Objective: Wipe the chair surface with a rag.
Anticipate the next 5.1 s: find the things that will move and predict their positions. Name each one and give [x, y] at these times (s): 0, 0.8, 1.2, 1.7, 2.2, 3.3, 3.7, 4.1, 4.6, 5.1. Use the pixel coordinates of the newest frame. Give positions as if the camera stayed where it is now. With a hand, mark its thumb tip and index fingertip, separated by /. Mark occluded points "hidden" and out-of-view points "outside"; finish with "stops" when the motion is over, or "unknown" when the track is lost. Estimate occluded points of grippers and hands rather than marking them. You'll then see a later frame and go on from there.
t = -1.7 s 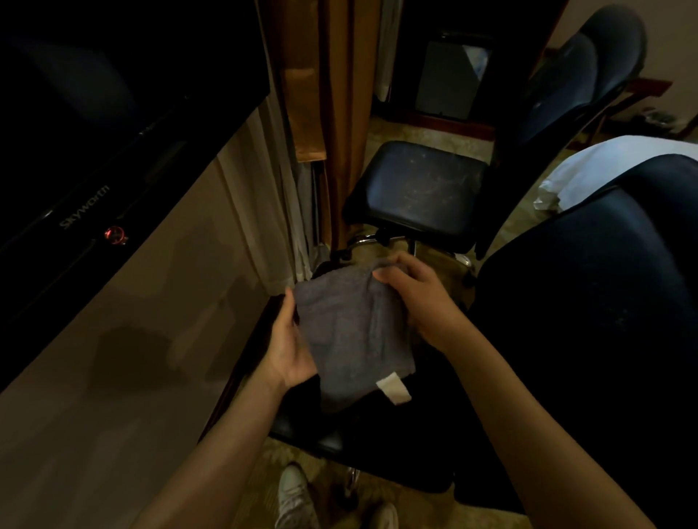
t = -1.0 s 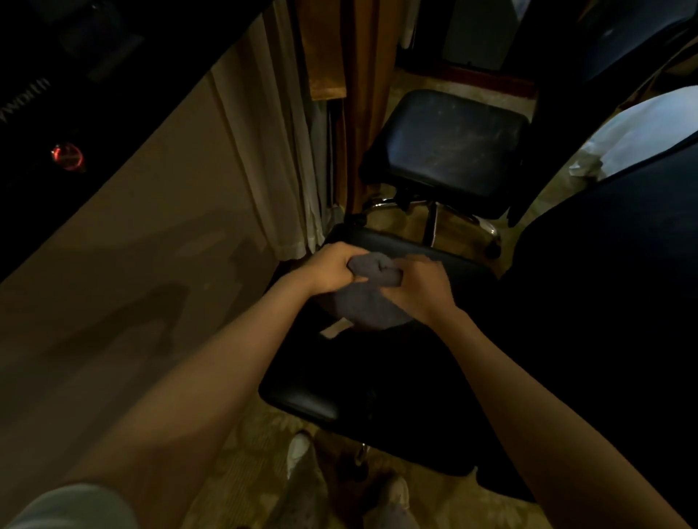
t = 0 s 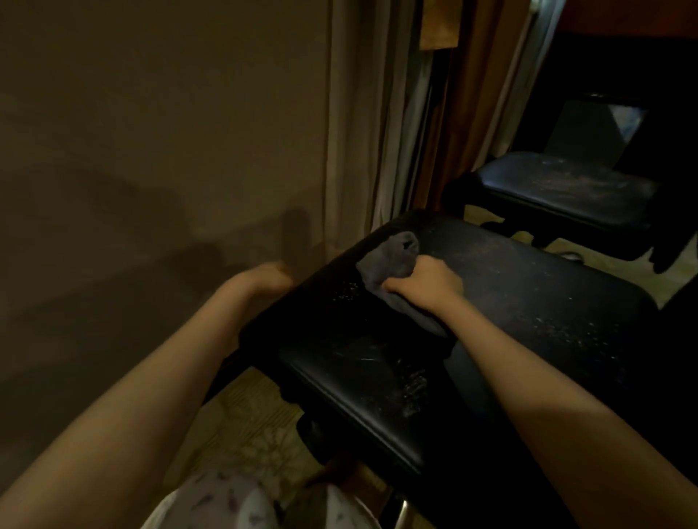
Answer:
gray cloth rag: [397, 277] [334, 287] [254, 288] [249, 317] [264, 306] [366, 358] [361, 373] [389, 381] [333, 339] [329, 260]
left hand: [296, 285]/[302, 282] [262, 308]/[261, 304] [221, 314]/[211, 298] [218, 288]/[239, 286] [225, 356]/[236, 370] [293, 333]/[273, 310] [292, 330]/[292, 309] [305, 320]/[298, 303] [250, 303]/[271, 290] [255, 308]/[264, 290]
right hand: [381, 280]/[399, 278] [322, 291]/[340, 280] [246, 299]/[273, 292] [249, 340]/[262, 327] [256, 322]/[283, 306] [367, 376]/[378, 365] [362, 399]/[372, 372] [395, 402]/[409, 379] [334, 360]/[349, 326] [324, 273]/[345, 263]

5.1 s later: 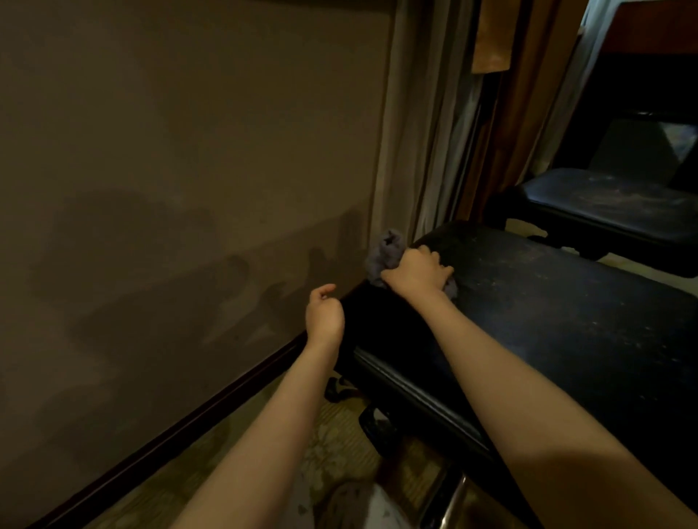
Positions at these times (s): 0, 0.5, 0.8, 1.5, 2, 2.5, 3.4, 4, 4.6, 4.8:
gray cloth rag: [389, 261] [370, 265] [403, 261] [412, 249] [426, 259] [360, 285] [314, 288] [345, 260] [443, 216] [417, 229]
left hand: [325, 300]/[332, 285] [322, 296]/[315, 290] [313, 297]/[311, 289] [327, 293]/[318, 274] [344, 297]/[337, 276] [349, 303]/[338, 286] [285, 295]/[275, 298] [320, 279]/[314, 276] [326, 277]/[323, 270] [384, 261]/[390, 258]
right hand: [385, 272]/[403, 264] [369, 275]/[384, 267] [391, 267]/[413, 265] [401, 252]/[421, 248] [416, 267]/[435, 254] [359, 299]/[375, 279] [310, 295]/[322, 283] [342, 266]/[352, 255] [439, 218]/[451, 217] [413, 230]/[421, 227]

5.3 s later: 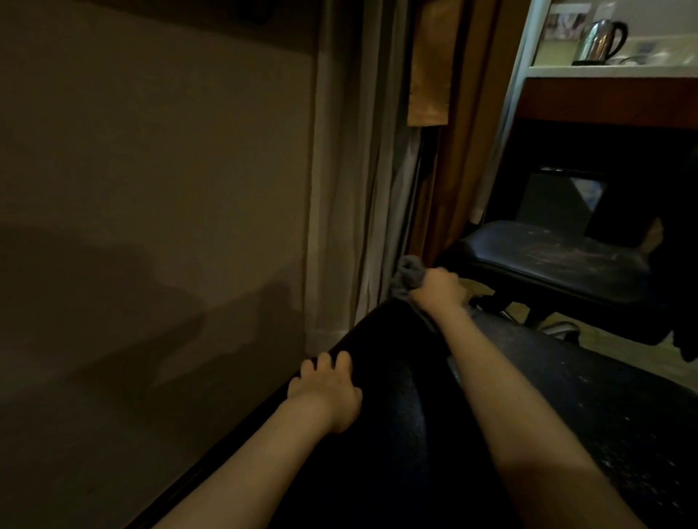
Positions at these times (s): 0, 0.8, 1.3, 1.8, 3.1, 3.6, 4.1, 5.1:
gray cloth rag: [411, 279] [359, 295] [471, 313] [429, 363] [300, 371] [280, 406] [270, 425] [397, 500]
left hand: [357, 380]/[347, 360] [371, 376]/[364, 341] [362, 381]/[359, 348] [354, 380]/[362, 355] [232, 406]/[245, 367] [199, 410]/[205, 374] [177, 443]/[197, 394] [310, 496]/[316, 478]
right hand: [414, 287]/[425, 285] [365, 295]/[372, 287] [474, 319]/[478, 311] [429, 365]/[451, 371] [295, 381]/[319, 363] [277, 408]/[299, 407] [268, 435]/[297, 428] [401, 481]/[430, 498]

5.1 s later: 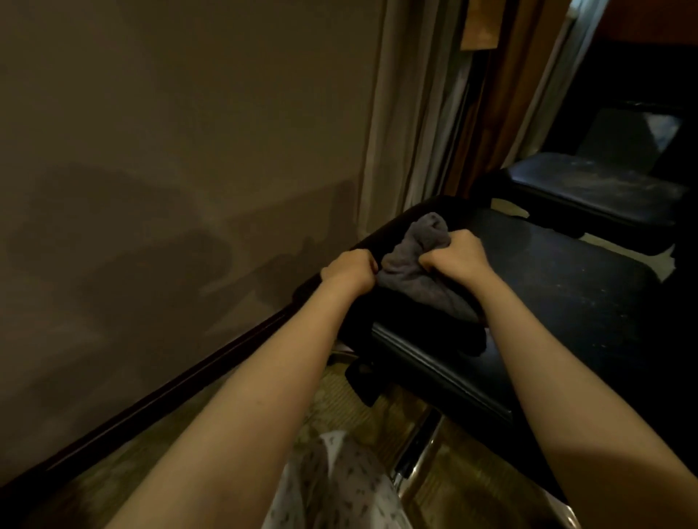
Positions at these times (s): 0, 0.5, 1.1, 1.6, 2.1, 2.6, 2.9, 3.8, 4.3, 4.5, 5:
gray cloth rag: [421, 267] [426, 316] [461, 304] [512, 353] [519, 278] [499, 293] [496, 294] [495, 285] [486, 241] [467, 244] [470, 291]
left hand: [373, 273]/[375, 271] [366, 276]/[367, 268] [422, 273]/[427, 274] [471, 288]/[470, 287] [459, 298]/[454, 287] [455, 293]/[448, 287] [453, 289]/[447, 284] [457, 279]/[445, 266] [417, 253]/[415, 247] [389, 241]/[398, 245] [400, 260]/[406, 258]
right hand: [424, 262]/[438, 263] [444, 323]/[455, 318] [454, 301]/[476, 306] [518, 353]/[541, 355] [529, 266]/[540, 266] [496, 303]/[508, 298] [488, 301]/[495, 297] [492, 306]/[498, 296] [484, 242]/[492, 244] [460, 253]/[466, 252] [471, 304]/[478, 301]

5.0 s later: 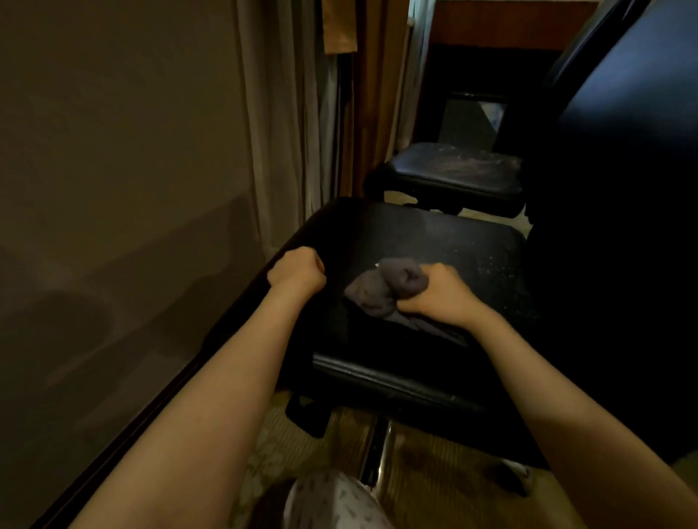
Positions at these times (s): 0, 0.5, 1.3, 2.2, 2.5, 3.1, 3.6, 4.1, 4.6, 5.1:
gray cloth rag: [393, 290] [425, 328] [480, 383] [528, 288] [531, 279] [530, 278] [483, 280] [495, 277] [457, 263] [452, 229]
left hand: [317, 274]/[323, 270] [397, 265]/[397, 268] [466, 298]/[458, 303] [436, 298]/[428, 286] [435, 301]/[423, 284] [438, 293]/[431, 283] [445, 295]/[433, 281] [442, 298]/[431, 285] [394, 245]/[398, 236] [397, 268]/[396, 258]
right hand: [396, 303]/[402, 298] [435, 352]/[441, 338] [481, 387]/[488, 382] [527, 299]/[557, 289] [524, 297]/[557, 286] [531, 284]/[546, 284] [481, 276]/[491, 280] [498, 276]/[512, 280] [440, 277]/[447, 256] [453, 236]/[455, 224]

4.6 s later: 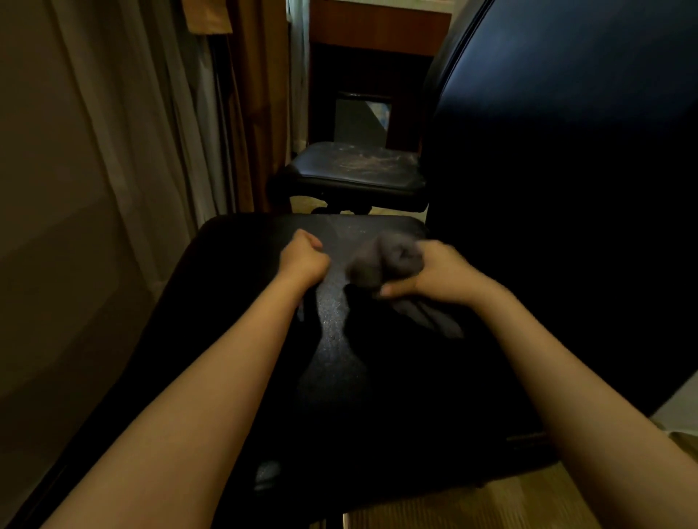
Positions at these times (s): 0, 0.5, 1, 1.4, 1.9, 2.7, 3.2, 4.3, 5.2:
gray cloth rag: [395, 273] [377, 233] [372, 265] [356, 239] [352, 252] [271, 267] [273, 293] [384, 304] [533, 292]
black leather swivel chair: [316, 329] [316, 329] [316, 329] [316, 329] [316, 329] [313, 338] [330, 357] [382, 349] [369, 360]
left hand: [318, 261]/[321, 250] [326, 287]/[324, 277] [332, 285]/[325, 285] [330, 286]/[324, 286] [250, 271]/[256, 244] [183, 316]/[146, 315] [214, 304]/[195, 292] [350, 366]/[346, 346] [440, 326]/[425, 328]
right hand: [380, 293]/[382, 266] [380, 240]/[378, 227] [379, 267]/[374, 265] [362, 246]/[361, 235] [359, 260]/[356, 245] [282, 273]/[268, 264] [288, 295]/[283, 299] [403, 316]/[395, 296] [547, 311]/[546, 291]

